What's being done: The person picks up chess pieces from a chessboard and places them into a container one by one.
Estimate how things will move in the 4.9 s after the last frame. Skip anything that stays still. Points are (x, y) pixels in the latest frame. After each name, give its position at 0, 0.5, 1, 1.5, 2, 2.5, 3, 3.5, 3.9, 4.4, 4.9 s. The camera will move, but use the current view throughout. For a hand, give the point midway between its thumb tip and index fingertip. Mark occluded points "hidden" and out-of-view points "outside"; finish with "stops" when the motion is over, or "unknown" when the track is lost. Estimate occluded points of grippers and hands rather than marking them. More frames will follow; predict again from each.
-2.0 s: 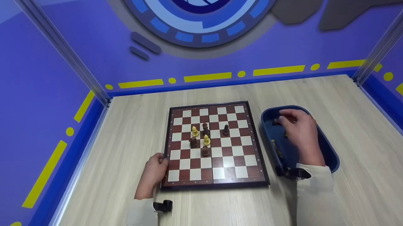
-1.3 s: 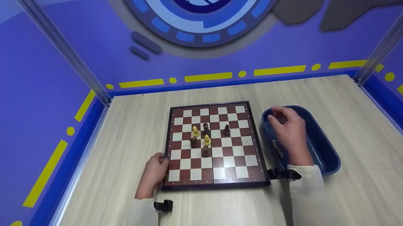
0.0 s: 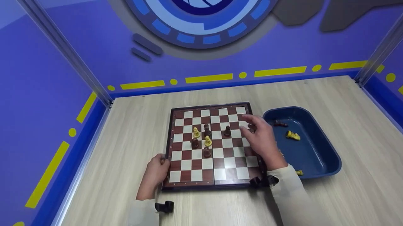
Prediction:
dark brown chess pawn: (227, 132) (227, 132) (227, 132) (227, 132) (228, 133) (234, 128) (254, 119) (269, 115) (278, 116) (286, 120) (276, 135)
right hand: (243, 124) (236, 128) (230, 131) (229, 134) (232, 133) (239, 127) (258, 116) (276, 112) (283, 111) (290, 114) (289, 114)

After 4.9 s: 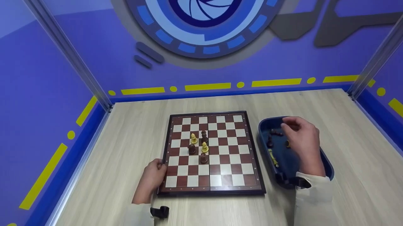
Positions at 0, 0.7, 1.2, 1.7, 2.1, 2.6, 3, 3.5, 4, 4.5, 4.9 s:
right hand: (284, 123) (271, 125) (260, 127) (248, 131) (239, 135) (230, 139) (224, 143) (215, 149) (208, 156) (204, 159) (205, 158)

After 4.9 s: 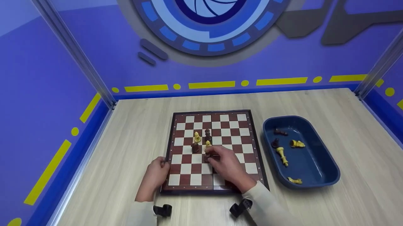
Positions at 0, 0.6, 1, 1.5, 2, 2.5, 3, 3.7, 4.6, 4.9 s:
tall dark brown chess piece: (207, 156) (207, 157) (208, 157) (210, 156) (214, 154) (217, 152) (224, 148) (235, 142) (249, 135) (255, 134)
right hand: (209, 157) (208, 157) (209, 155) (211, 154) (214, 153) (217, 151) (225, 146) (237, 139) (252, 133) (257, 130)

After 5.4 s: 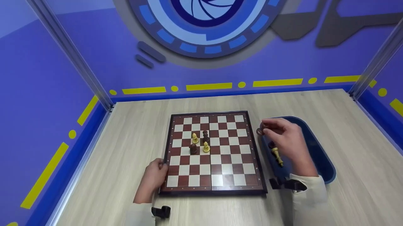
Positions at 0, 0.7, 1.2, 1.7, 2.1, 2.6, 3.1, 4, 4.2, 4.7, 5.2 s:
tall dark brown chess piece: (261, 131) (269, 129) (276, 129) (278, 131) (281, 133) (283, 135) (291, 154) stops
right hand: (265, 128) (272, 126) (279, 126) (282, 127) (284, 129) (285, 132) (285, 130) (276, 128) (272, 127) (265, 128) (255, 129)

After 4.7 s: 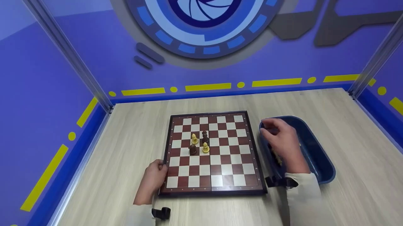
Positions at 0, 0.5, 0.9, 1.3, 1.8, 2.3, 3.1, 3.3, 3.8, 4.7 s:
right hand: (264, 128) (254, 129) (247, 131) (242, 133) (232, 136) (223, 136) (213, 142) (211, 144) (207, 148) (207, 149)

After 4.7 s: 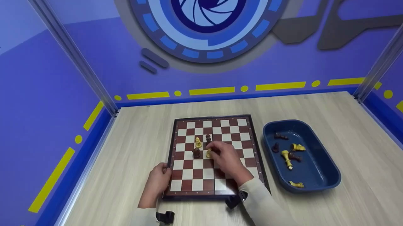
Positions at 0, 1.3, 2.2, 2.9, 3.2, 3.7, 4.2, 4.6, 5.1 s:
cream chess bishop: (209, 153) (209, 152) (220, 144) (227, 139) (231, 138) (239, 135) (249, 132) (255, 130) (263, 128)
right hand: (210, 152) (211, 150) (220, 143) (229, 138) (233, 135) (242, 131) (253, 128) (260, 126) (267, 124)

